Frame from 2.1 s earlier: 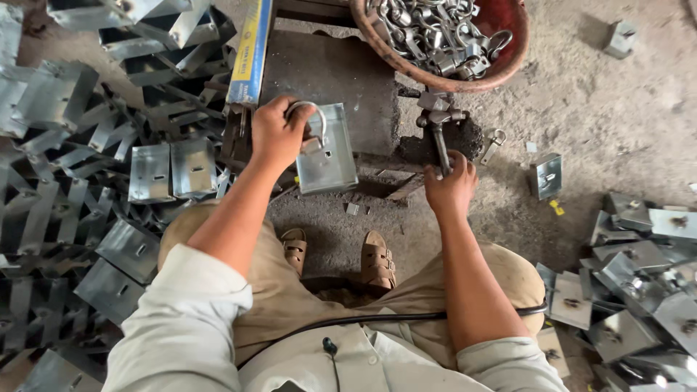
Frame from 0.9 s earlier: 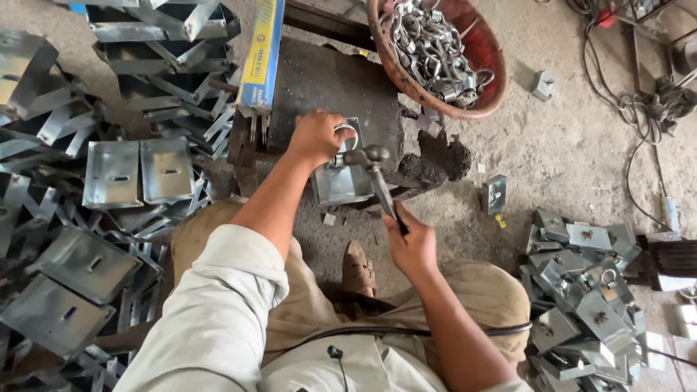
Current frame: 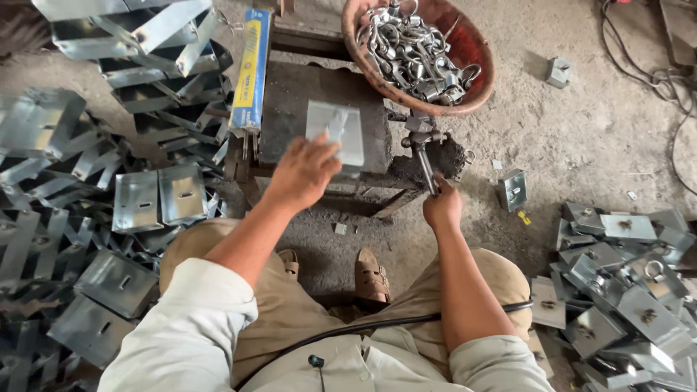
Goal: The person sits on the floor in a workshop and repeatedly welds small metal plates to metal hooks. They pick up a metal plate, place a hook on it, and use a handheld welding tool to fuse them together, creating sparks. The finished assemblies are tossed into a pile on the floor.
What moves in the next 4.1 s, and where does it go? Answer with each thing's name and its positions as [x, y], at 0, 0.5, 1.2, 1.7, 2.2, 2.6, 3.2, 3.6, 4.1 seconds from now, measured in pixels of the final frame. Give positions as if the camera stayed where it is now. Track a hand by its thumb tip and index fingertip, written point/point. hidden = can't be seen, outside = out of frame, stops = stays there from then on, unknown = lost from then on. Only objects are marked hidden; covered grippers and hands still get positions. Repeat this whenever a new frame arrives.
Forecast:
slotted rectangular metal plate: [334, 133] [328, 147] [325, 136] stops
metal ring hook with flat tab: [339, 122] [328, 140] [324, 127] stops
ball-peen hammer: [424, 160] [427, 181] stops
welding electrode holder with cable: hidden hidden [524, 309] [532, 189] [391, 181] stops
left hand: [334, 167]/[332, 166] [328, 140]/[327, 130] [319, 122]/[317, 118] stops
right hand: [437, 197]/[437, 175] [455, 205]/[475, 189] [519, 294]/[509, 297] [557, 184]/[530, 181] [363, 201]/[386, 185] [360, 198]/[383, 182] [359, 198]/[378, 183] [358, 199]/[377, 184] [365, 195]/[382, 182]

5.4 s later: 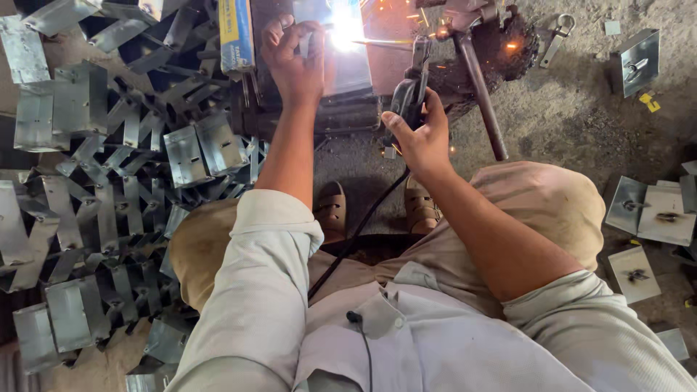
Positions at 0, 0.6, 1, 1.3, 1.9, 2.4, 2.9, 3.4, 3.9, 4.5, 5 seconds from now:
slotted rectangular metal plate: [333, 46] [331, 46] [333, 48] [334, 50] [332, 47] [331, 47] [329, 40] [331, 37] [324, 53] [299, 60] [315, 51]
metal ring hook with flat tab: [328, 33] [326, 33] [327, 34] [328, 36] [325, 34] [326, 35] [323, 28] [320, 35] [318, 42] [308, 47] [315, 52]
welding electrode holder with cable: [412, 89] [418, 81] [411, 85] [409, 85] [448, 68] [427, 70] [409, 70] [413, 68] [447, 58] [455, 72] [460, 63]
left hand: [322, 33]/[317, 30] [321, 32]/[315, 27] [321, 32]/[299, 20] [321, 32]/[295, 21] [319, 30]/[288, 21] [316, 31]/[291, 22] [314, 24]/[284, 18] [314, 22]/[283, 10] [330, 80]/[279, 73] [262, 102]/[284, 82] [286, 97]/[290, 77]
right hand: [387, 114]/[405, 91] [393, 105]/[413, 84] [389, 110]/[406, 88] [388, 112]/[404, 90] [418, 91]/[435, 78] [401, 97]/[421, 70] [390, 94]/[410, 64] [392, 92]/[407, 62] [428, 75]/[447, 53] [439, 79]/[457, 55] [443, 78]/[454, 60]

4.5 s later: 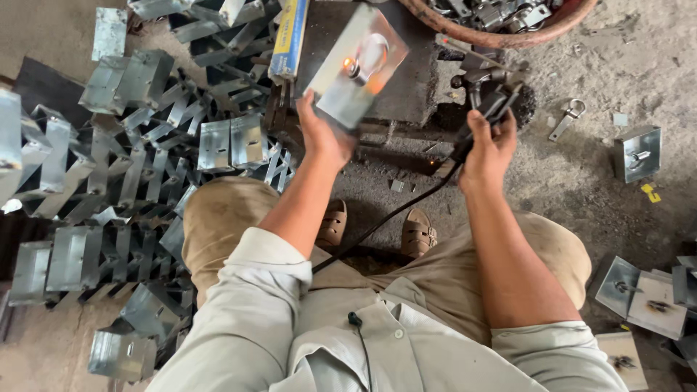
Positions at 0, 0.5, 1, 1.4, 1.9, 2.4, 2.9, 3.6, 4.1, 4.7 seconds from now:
slotted rectangular metal plate: [356, 68] [372, 64] [374, 78] [375, 72] [376, 73] [377, 74] [372, 81] [377, 102] stops
metal ring hook with flat tab: [367, 59] [371, 66] [375, 71] [376, 63] [373, 66] [371, 70] [368, 74] [363, 92] hidden hidden
welding electrode holder with cable: [488, 114] [495, 108] [444, 106] [438, 102] [439, 102] [439, 103] [469, 92] [364, 152] stops
left hand: [314, 92]/[337, 84] [336, 94]/[342, 81] [331, 118]/[330, 52] [332, 115]/[331, 48] unknown
right hand: [473, 116]/[493, 101] [476, 116]/[489, 104] [420, 119]/[453, 93] [419, 115]/[443, 90] [419, 117]/[445, 91] [417, 117]/[442, 90] [461, 101]/[480, 71] [365, 165]/[364, 145] stops

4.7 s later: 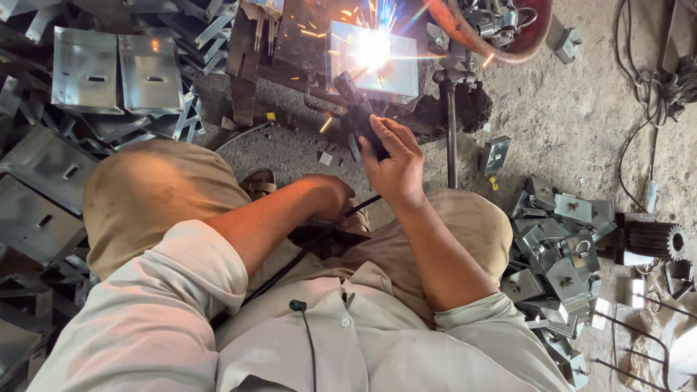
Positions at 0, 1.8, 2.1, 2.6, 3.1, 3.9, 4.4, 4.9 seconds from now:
slotted rectangular metal plate: [372, 62] hidden [408, 128] [590, 271] hidden hidden hidden hidden
welding electrode holder with cable: [360, 118] [482, 285] [482, 278] [483, 246] stops
slotted rectangular metal plate: hidden hidden hidden hidden hidden hidden [223, 135] [387, 91]
right hand: [365, 140]/[373, 116] [465, 270]/[453, 277] [467, 264]/[455, 277] [474, 271]/[460, 279] [550, 246]/[541, 252] [435, 125]/[434, 133] [440, 125]/[437, 131] [422, 129]/[420, 126]

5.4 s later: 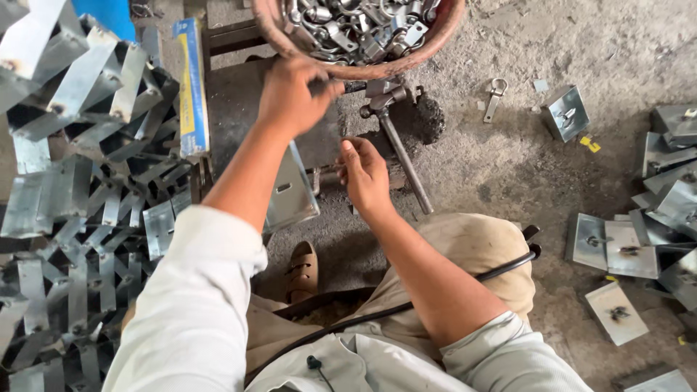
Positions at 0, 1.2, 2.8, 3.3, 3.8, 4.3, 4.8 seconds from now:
metal ring hook with flat tab: hidden hidden hidden hidden hidden [353, 38] [323, 52]
left hand: [341, 91]/[320, 79] outside outside outside [389, 4]/outside [345, 58]/[344, 39] [321, 63]/[318, 52]

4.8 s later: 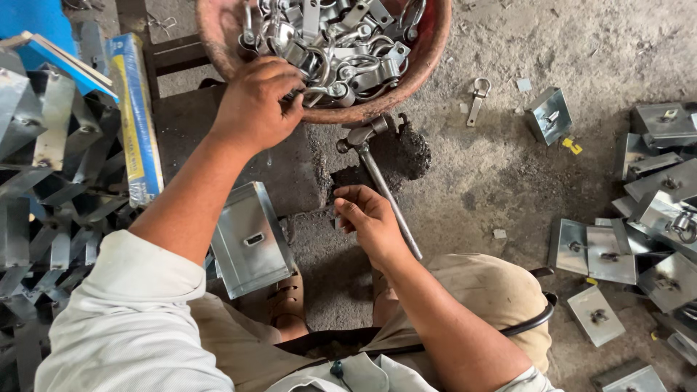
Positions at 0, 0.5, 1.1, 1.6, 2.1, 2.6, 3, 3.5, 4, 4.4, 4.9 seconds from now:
ball-peen hammer: [377, 177] [377, 177] [346, 170] [352, 147] [282, 178] [275, 261] [287, 262] [348, 176] [354, 193] stops
welding electrode holder with cable: [541, 273] [541, 273] hidden hidden hidden hidden hidden hidden hidden [529, 289] [536, 208]
slotted rectangular metal plate: [252, 240] [252, 240] [252, 240] [252, 229] [268, 225] [275, 229] [283, 213] [229, 197] [245, 192] [252, 188] [253, 182]
metal ring hook with flat tab: [305, 87] [291, 100] [181, 243] [222, 228] [237, 218] [245, 218] [257, 210] [174, 199] [225, 199] [233, 192] [235, 183]
left hand: [303, 100]/[298, 86] [304, 110]/[288, 100] [177, 244]/[182, 240] [211, 209]/[208, 204] [228, 200]/[231, 198] [239, 201]/[237, 199] [245, 197]/[236, 188] [212, 230]/[205, 236] [233, 205]/[220, 192] [237, 188]/[227, 189] [230, 182]/[226, 179]
right hand: [340, 201]/[336, 196] [333, 203]/[331, 195] [353, 192]/[354, 184] [371, 187]/[377, 165] [301, 243]/[301, 215] [298, 285]/[295, 255] [294, 295]/[300, 275] [378, 207]/[376, 182] [371, 215]/[382, 181] [529, 246]/[546, 264] [573, 215]/[576, 170]

